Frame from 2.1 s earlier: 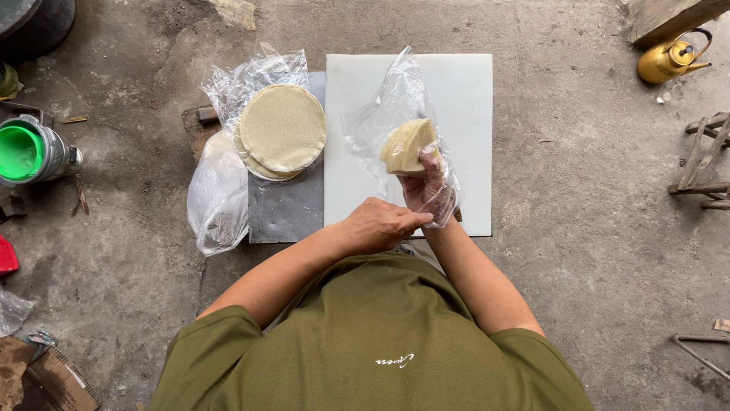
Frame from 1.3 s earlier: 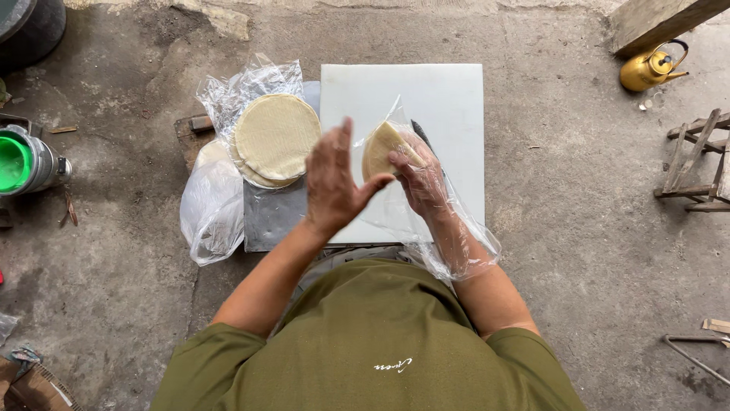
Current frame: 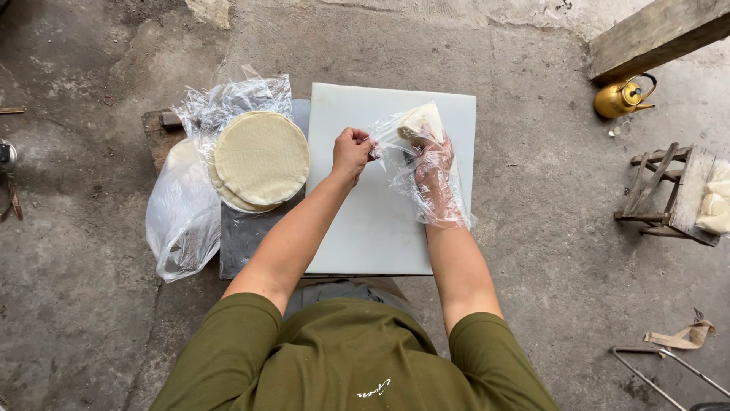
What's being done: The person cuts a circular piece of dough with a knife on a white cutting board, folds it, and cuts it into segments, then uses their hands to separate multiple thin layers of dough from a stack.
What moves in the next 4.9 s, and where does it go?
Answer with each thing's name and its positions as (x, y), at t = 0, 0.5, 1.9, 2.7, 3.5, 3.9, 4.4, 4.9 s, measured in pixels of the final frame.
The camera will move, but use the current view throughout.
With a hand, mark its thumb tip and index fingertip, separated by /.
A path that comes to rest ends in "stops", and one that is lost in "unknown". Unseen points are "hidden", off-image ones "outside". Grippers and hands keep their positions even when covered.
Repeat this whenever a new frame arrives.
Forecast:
stack of cut dough wedges: (422, 123) (414, 123) (421, 126) (431, 184) stops
clear plastic bag: (424, 163) (424, 163) (432, 169) (432, 233) stops
thin stack of round dough sheets: (262, 158) (262, 158) (262, 158) (211, 167) (245, 259) (339, 289) (327, 305) (305, 311)
left hand: (375, 142)/(369, 138) (388, 134)/(401, 106) (406, 151)/(438, 145) (226, 173)/(177, 149) (248, 254)/(260, 232) (350, 257)/(363, 244) (352, 260)/(365, 236) (339, 250)/(327, 210)
right hand: (426, 129)/(428, 124) (421, 130)/(423, 132) (440, 234)/(432, 208) (365, 262)/(367, 250) (329, 237)/(326, 225) (392, 243)/(390, 228) (376, 245)/(375, 232) (348, 260)/(340, 242)

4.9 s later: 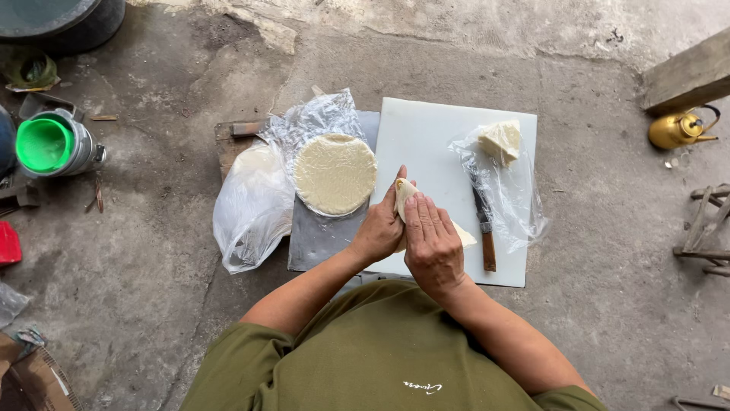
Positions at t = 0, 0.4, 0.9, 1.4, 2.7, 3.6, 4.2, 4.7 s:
thin stack of round dough sheets: (415, 212) (418, 226) (423, 213) (425, 205) (430, 217) (441, 209) (437, 213) (435, 208)
left hand: (408, 209)/(398, 171) (408, 225)/(425, 183) (396, 208)/(406, 190) (416, 209)/(424, 163) (431, 214)/(438, 177) (438, 211)/(447, 166) (437, 209)/(445, 175) (430, 209)/(441, 174)
right hand: (422, 211)/(420, 189) (433, 198)/(436, 178) (456, 197)/(451, 190) (444, 196)/(458, 168) (437, 204)/(458, 177) (453, 201)/(475, 173) (452, 207)/(468, 179) (457, 208)/(466, 183)

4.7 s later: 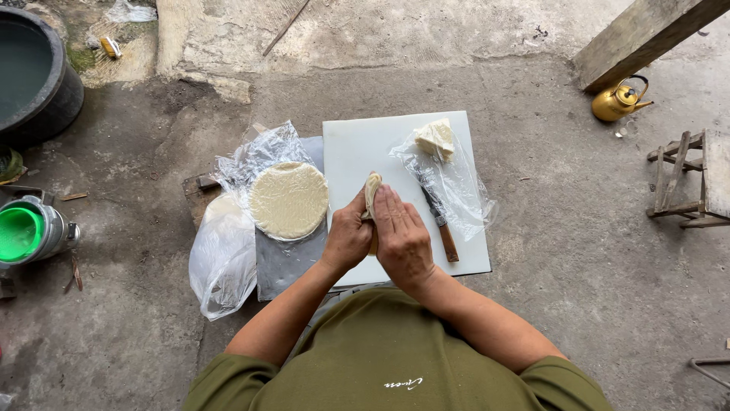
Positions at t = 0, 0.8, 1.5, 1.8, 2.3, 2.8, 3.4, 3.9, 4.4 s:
thin stack of round dough sheets: (372, 210) (382, 210) (381, 211) (379, 213) (366, 206) (380, 224) (362, 201) (376, 210) (373, 203)
left hand: (370, 212)/(372, 178) (381, 210)/(381, 172) (365, 210)/(365, 179) (368, 204)/(367, 178) (369, 207)/(361, 171) (363, 215)/(365, 198) (366, 197)/(359, 165) (362, 201)/(356, 170) (372, 207)/(370, 167)
right hand: (389, 205)/(388, 179) (385, 206)/(401, 174) (402, 191)/(397, 161) (400, 192)/(394, 176) (374, 208)/(379, 181) (396, 191)/(390, 182) (381, 203)/(375, 173) (391, 191)/(382, 166) (385, 203)/(390, 168)

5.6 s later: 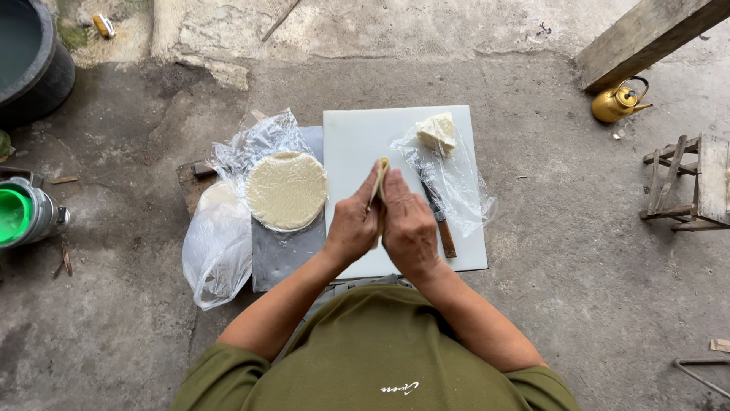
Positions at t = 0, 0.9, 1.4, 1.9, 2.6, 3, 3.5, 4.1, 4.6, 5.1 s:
thin stack of round dough sheets: (380, 200) (383, 204) (362, 210) (362, 229) (357, 229) (355, 227) (354, 229) (354, 229) (355, 226) (373, 219)
single round dough sheet: hidden hidden hidden hidden (369, 221) (411, 204) (409, 173) (354, 229) hidden hidden
left hand: (378, 199)/(377, 157) (371, 186)/(372, 155) (356, 194)/(352, 169) (324, 215)/(338, 214) (334, 225)/(341, 225) (323, 228)/(328, 228) (320, 228)/(325, 228) (317, 224)/(328, 229) (336, 223)/(337, 219) (369, 218)/(366, 183)
right hand: (385, 198)/(394, 167) (398, 187)/(397, 159) (379, 202)/(377, 175) (381, 206)/(377, 189) (349, 223)/(358, 221) (429, 194)/(429, 194) (431, 175)/(422, 168) (376, 213)/(386, 217) (373, 204)/(375, 191) (372, 207)/(381, 184)

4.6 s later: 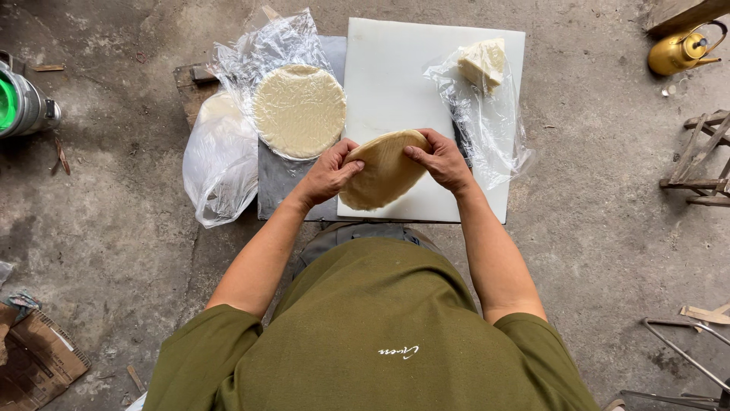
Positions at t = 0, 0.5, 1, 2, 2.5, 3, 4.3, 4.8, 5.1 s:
thin stack of round dough sheets: (382, 170) (411, 171) (409, 181) (418, 170) (423, 184) (437, 186) (431, 177) (420, 165) (420, 169)
left hand: (363, 165)/(363, 159) (406, 168)/(411, 129) (400, 170)/(411, 125) (415, 156)/(417, 115) (425, 166)/(427, 122) (426, 165)/(422, 154) (420, 153)/(413, 143) (418, 152)/(426, 108) (420, 157)/(422, 114)
right hand: (407, 148)/(409, 132) (410, 156)/(427, 131) (433, 171)/(443, 142) (438, 166)/(457, 134) (437, 175)/(458, 144) (470, 147)/(464, 126) (465, 139)/(457, 121) (440, 166)/(450, 128) (442, 166)/(448, 131)

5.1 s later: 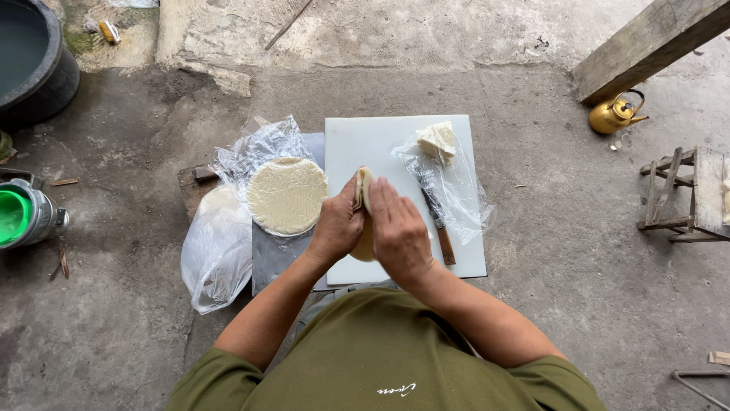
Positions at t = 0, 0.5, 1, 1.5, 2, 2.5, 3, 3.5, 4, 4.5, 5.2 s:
thin stack of round dough sheets: (364, 212) (379, 224) (368, 209) (380, 220) (378, 215) (370, 216) (375, 219) (374, 221) (369, 226) (359, 231) (363, 233)
left hand: (365, 204)/(361, 169) (363, 204)/(362, 195) (367, 201)/(365, 166) (374, 208)/(377, 173) (352, 205)/(356, 194) (367, 203)/(369, 178) (380, 206)/(376, 183) (359, 206)/(361, 193) (361, 215)/(368, 188) (325, 222)/(332, 216) (331, 234)/(338, 237)
right hand: (380, 205)/(376, 175) (398, 192)/(390, 181) (384, 204)/(388, 171) (382, 202)/(395, 167) (399, 181)/(393, 179) (383, 197)/(382, 168) (392, 216)/(387, 184) (386, 201)/(376, 182) (381, 203)/(377, 179) (371, 212)/(372, 207) (335, 238)/(346, 239)

